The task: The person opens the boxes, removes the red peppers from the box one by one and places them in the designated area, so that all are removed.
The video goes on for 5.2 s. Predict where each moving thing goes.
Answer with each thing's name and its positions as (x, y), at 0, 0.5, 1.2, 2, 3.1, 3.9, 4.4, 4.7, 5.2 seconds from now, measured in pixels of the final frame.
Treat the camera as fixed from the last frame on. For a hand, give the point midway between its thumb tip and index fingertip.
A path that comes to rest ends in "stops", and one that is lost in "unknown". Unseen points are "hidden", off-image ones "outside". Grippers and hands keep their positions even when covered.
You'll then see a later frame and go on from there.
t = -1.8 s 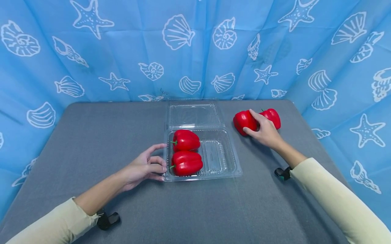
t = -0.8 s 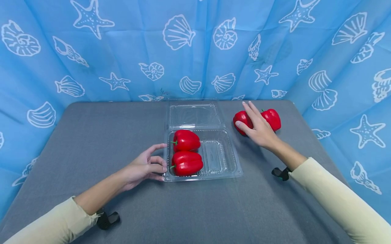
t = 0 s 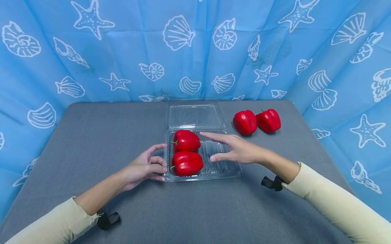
red bell pepper: (188, 163) (188, 163) (185, 163) (185, 164) (186, 164) (188, 164) (198, 161) (208, 157) (226, 150)
right hand: (210, 147) (203, 157) (193, 159) (188, 161) (189, 163) (191, 163) (201, 160) (212, 156) (232, 148)

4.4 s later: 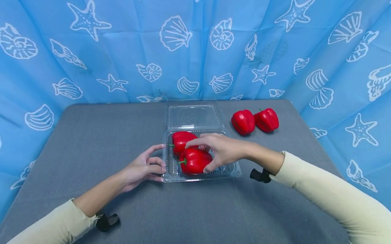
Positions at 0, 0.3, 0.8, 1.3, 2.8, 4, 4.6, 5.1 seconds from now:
red bell pepper: (196, 161) (206, 157) (224, 149) (244, 142) (277, 143) stops
right hand: (199, 160) (209, 155) (230, 148) (251, 142) (284, 140) (246, 117) (210, 134) (198, 140)

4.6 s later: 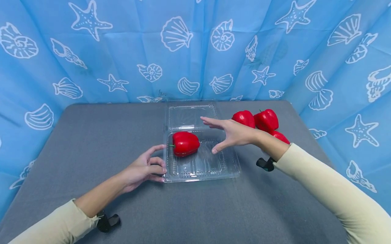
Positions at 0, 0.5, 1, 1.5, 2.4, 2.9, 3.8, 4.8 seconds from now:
red bell pepper: (186, 144) (186, 144) (186, 144) (184, 144) (185, 148) (192, 147) (217, 141) (252, 132)
right hand: (210, 135) (198, 140) (193, 140) (190, 141) (188, 147) (195, 147) (221, 141) (258, 132)

